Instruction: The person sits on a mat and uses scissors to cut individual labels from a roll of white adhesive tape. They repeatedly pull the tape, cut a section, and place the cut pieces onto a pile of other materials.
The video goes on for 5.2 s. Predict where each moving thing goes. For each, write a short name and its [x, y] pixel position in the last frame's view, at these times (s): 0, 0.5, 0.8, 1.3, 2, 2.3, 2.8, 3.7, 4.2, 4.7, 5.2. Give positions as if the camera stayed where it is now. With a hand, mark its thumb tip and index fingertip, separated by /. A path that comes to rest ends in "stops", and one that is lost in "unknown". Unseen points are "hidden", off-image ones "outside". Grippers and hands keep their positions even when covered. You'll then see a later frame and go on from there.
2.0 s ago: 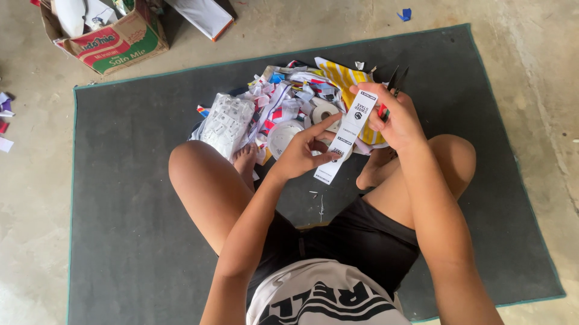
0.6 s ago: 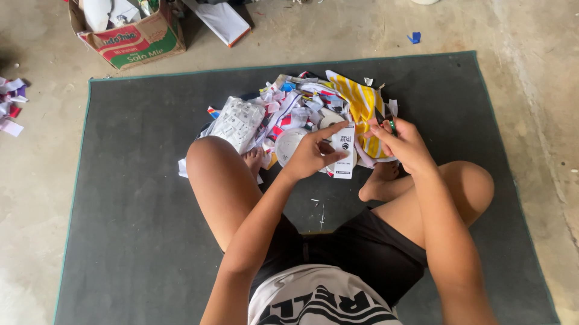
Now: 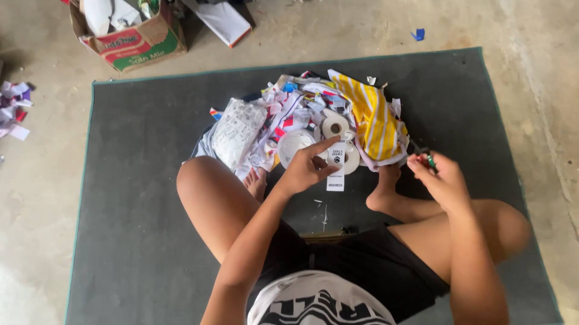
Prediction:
red-handled thread snips: [425, 157] [360, 119] [365, 108] [374, 112] [390, 124] [404, 128] [399, 135] [358, 131] [354, 134] stops
white printed label strip: [337, 162] [328, 148] [323, 146] [326, 154] [347, 154] [351, 154] [357, 150] [334, 146] [340, 150] stops
left hand: [337, 169]/[340, 136] [327, 156]/[328, 127] [322, 156]/[320, 125] [324, 161]/[322, 131] [344, 161]/[347, 134] [346, 163]/[350, 134] [353, 159]/[357, 132] [333, 154]/[334, 121] [340, 158]/[344, 126] stops
right hand: [410, 161]/[412, 160] [343, 119]/[350, 126] [347, 111]/[349, 111] [357, 113]/[358, 110] [377, 124]/[379, 124] [389, 127]/[391, 126] [386, 135]/[388, 138] [355, 132]/[354, 125] stops

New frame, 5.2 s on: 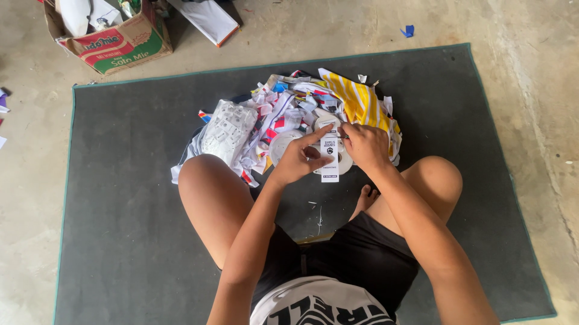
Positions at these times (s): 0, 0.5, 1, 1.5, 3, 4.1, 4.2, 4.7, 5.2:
red-handled thread snips: [343, 136] [342, 137] [343, 137] [343, 137] [341, 138] [341, 139] [340, 139] [361, 133] [382, 116]
white printed label strip: [329, 153] [329, 153] [329, 153] [329, 154] [329, 154] [330, 155] [330, 155] [332, 141] [346, 127]
left hand: [330, 162]/[333, 126] [329, 163]/[331, 126] [329, 162]/[331, 127] [328, 162]/[331, 127] [329, 163]/[331, 126] [329, 164]/[332, 128] [329, 163]/[331, 126] [330, 163]/[333, 126] [334, 175]/[346, 152]
right hand: [347, 135]/[344, 128] [348, 135]/[345, 128] [349, 135]/[345, 128] [348, 134]/[345, 129] [345, 136]/[343, 130] [344, 137]/[344, 135] [343, 137]/[343, 135] [344, 134]/[334, 119] [366, 113]/[358, 102]

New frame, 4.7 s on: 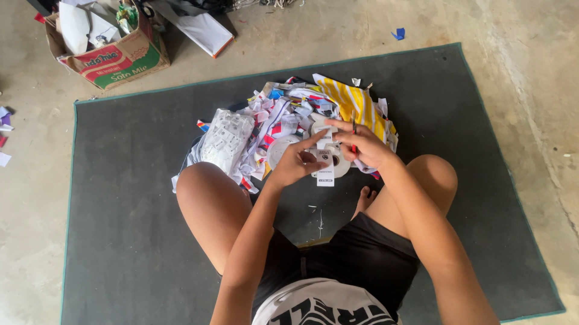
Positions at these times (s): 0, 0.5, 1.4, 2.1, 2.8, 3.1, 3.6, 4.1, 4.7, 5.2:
red-handled thread snips: [355, 135] [375, 118] [377, 118] [378, 131] [372, 127] [374, 126] [356, 127] [355, 134] [362, 140] [372, 111]
white printed label strip: [326, 144] [340, 130] [346, 122] [343, 145] [338, 157] [343, 163] [329, 166] [332, 170] [334, 173] [343, 143]
cut white label: hidden [329, 181] [292, 155] [281, 159] stops
left hand: [325, 167]/[326, 130] [331, 178]/[341, 155] [301, 163]/[287, 154] [339, 160]/[339, 133] [334, 167]/[341, 146] [341, 174]/[352, 156] [325, 178]/[336, 161] [330, 180]/[341, 156] [333, 187]/[344, 166] [345, 164]/[349, 146]
right hand: [337, 137]/[327, 123] [358, 116]/[350, 106] [360, 114]/[351, 106] [358, 133]/[349, 120] [353, 128]/[347, 119] [355, 131]/[348, 121] [337, 135]/[332, 126] [337, 141]/[329, 132] [343, 141]/[333, 134] [351, 111]/[337, 104]

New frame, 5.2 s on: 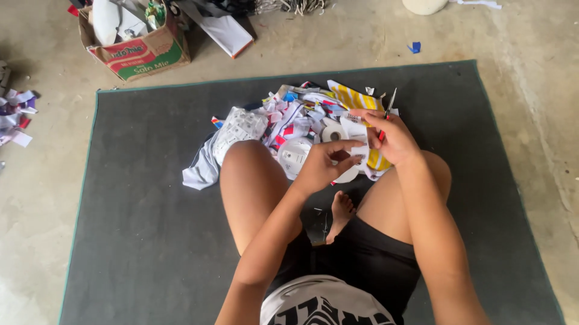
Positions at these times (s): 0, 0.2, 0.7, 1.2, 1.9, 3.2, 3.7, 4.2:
red-handled thread snips: [387, 114] [394, 109] [378, 114] [392, 112] [371, 124] [348, 143] stops
white printed label strip: [356, 143] [357, 145] [339, 147] [349, 155] [332, 149] [333, 157] stops
left hand: [358, 162]/[363, 145] [353, 152]/[362, 136] [336, 162]/[339, 140] [347, 171]/[358, 141] [336, 164]/[335, 127] [337, 159]/[338, 131] stops
right hand: [367, 113]/[353, 105] [373, 107]/[362, 101] [356, 118]/[348, 112] [370, 117]/[369, 110] [371, 112]/[360, 144] [351, 129]/[359, 151] stops

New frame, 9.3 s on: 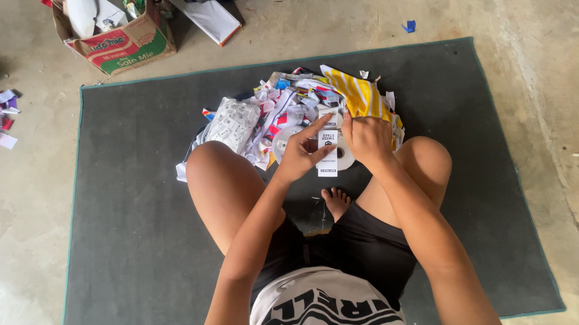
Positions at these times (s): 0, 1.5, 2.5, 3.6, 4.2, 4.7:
red-handled thread snips: [340, 129] [339, 130] [368, 109] [368, 107] [361, 99] [366, 111]
white printed label strip: [327, 144] [326, 142] [340, 124] [348, 112] [343, 123] [356, 109]
cut white label: hidden hidden [321, 170] [302, 143] [310, 142] [301, 123]
left hand: [330, 148]/[327, 116] [326, 149]/[323, 116] [328, 157]/[337, 141] [313, 152]/[300, 135] [314, 149]/[311, 137] [316, 137]/[312, 129]
right hand: [345, 114]/[355, 136] [345, 113]/[354, 135] [370, 95]/[340, 92] [368, 87]/[347, 91] [349, 93]/[357, 115] [351, 114]/[357, 99]

